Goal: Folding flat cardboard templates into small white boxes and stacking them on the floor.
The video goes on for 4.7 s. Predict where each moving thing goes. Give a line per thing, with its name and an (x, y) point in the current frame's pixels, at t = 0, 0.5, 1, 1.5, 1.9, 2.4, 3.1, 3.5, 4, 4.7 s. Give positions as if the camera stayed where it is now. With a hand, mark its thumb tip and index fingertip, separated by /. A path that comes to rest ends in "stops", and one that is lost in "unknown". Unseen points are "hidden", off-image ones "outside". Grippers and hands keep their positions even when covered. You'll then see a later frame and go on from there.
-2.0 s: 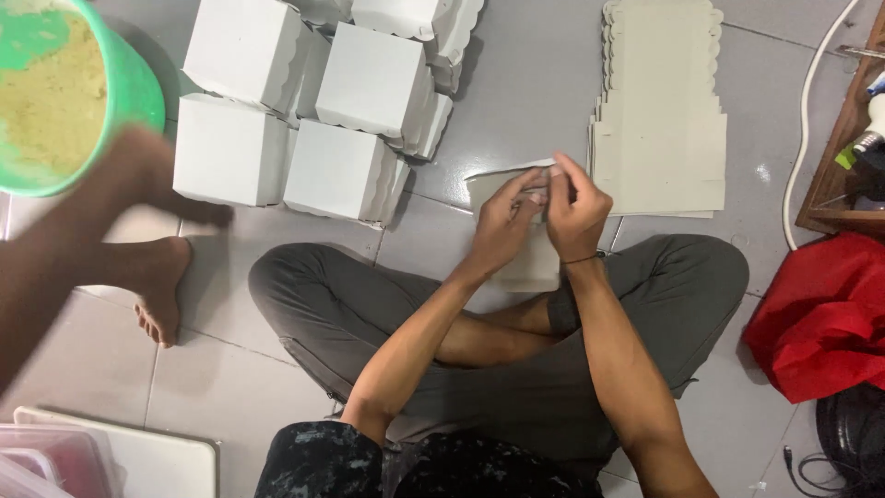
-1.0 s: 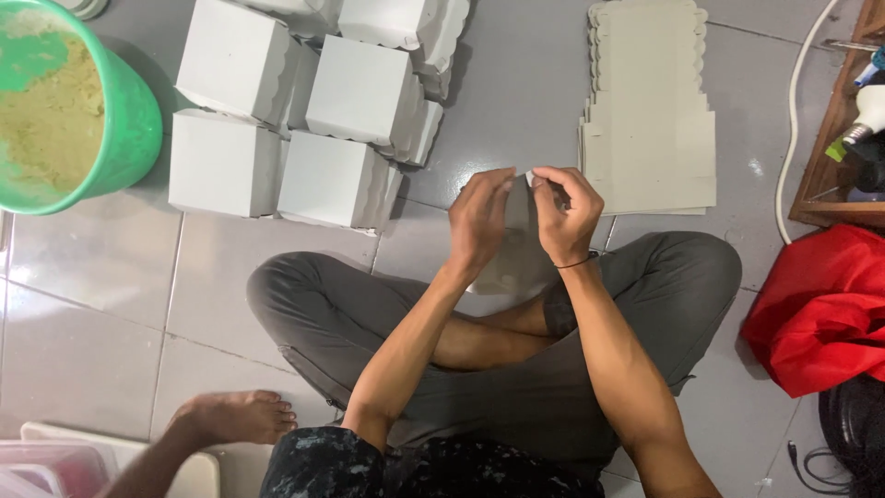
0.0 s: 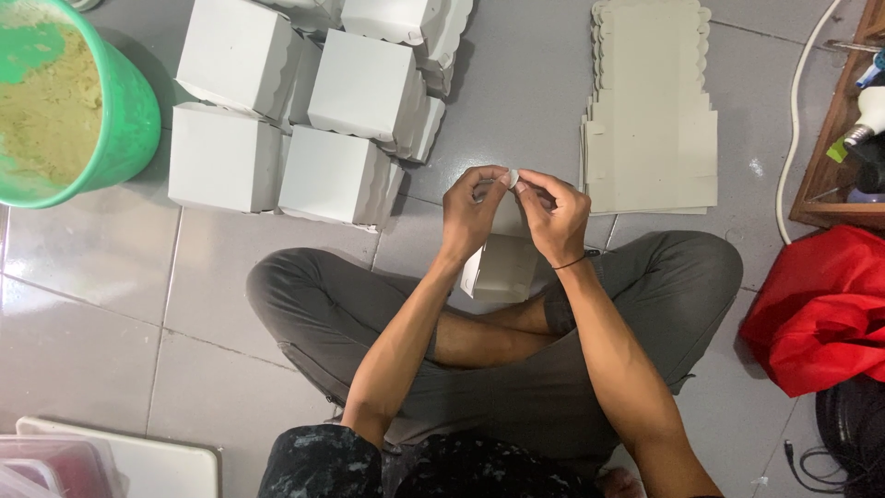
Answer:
left hand: (505, 179)/(505, 176) (505, 180)/(507, 177) (505, 181)/(510, 180) (510, 185)/(511, 182) (503, 186)/(505, 181) (504, 185)/(504, 181) (507, 187)/(507, 183) (511, 187)/(509, 184) (511, 189)/(512, 186) (518, 194)/(508, 176)

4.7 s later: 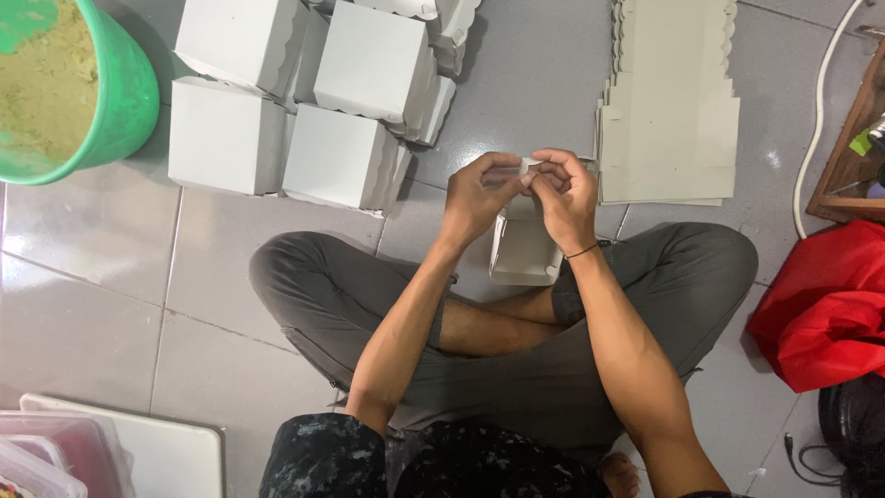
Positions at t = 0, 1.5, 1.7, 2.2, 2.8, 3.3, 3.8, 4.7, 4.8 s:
small white cardboard box: (528, 221) (525, 182) (523, 174) (524, 176) (524, 174) (517, 151) (516, 147) (525, 132) (524, 131)
left hand: (528, 181)/(518, 162) (480, 173)/(499, 150) (472, 190)/(495, 176) (507, 184)/(477, 175) (507, 176)/(482, 179) (501, 163)/(480, 172) (496, 159)/(467, 150) (491, 153)/(481, 156) (487, 153)/(478, 153)
right hand: (527, 175)/(535, 158) (569, 173)/(563, 150) (573, 178)/(564, 161) (548, 173)/(565, 164) (546, 172)/(564, 174) (541, 173)/(554, 176) (538, 170)/(558, 162) (542, 163)/(556, 149) (539, 166)/(556, 150)

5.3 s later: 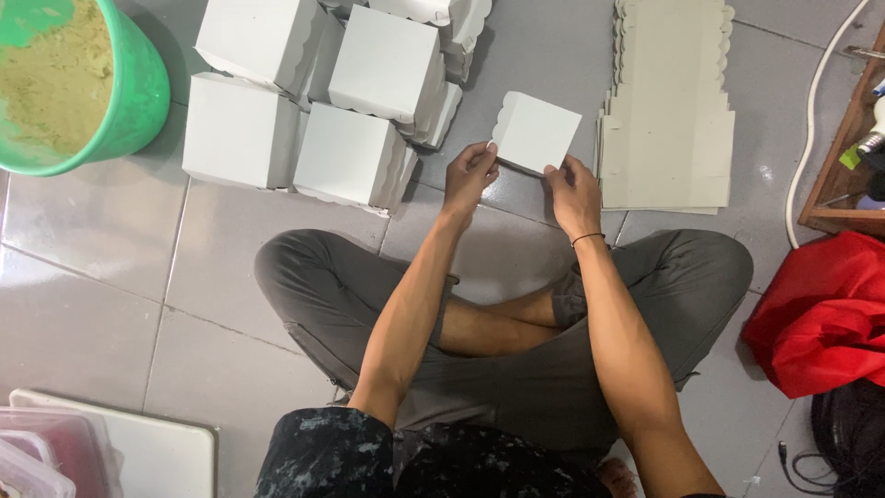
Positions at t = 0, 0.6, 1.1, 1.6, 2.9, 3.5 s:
small white cardboard box: (536, 133) (534, 137) (532, 141) (534, 141) (540, 138) outside
left hand: (493, 147)/(494, 147) (488, 149)/(497, 150) (497, 154)/(503, 159) (496, 154)/(496, 153) (515, 176)/(474, 144) outside
right hand: (547, 169)/(558, 159) (554, 169)/(559, 159) (557, 170)/(558, 158) (557, 168)/(562, 158) (615, 145)/(598, 129) (592, 167)/(563, 155)

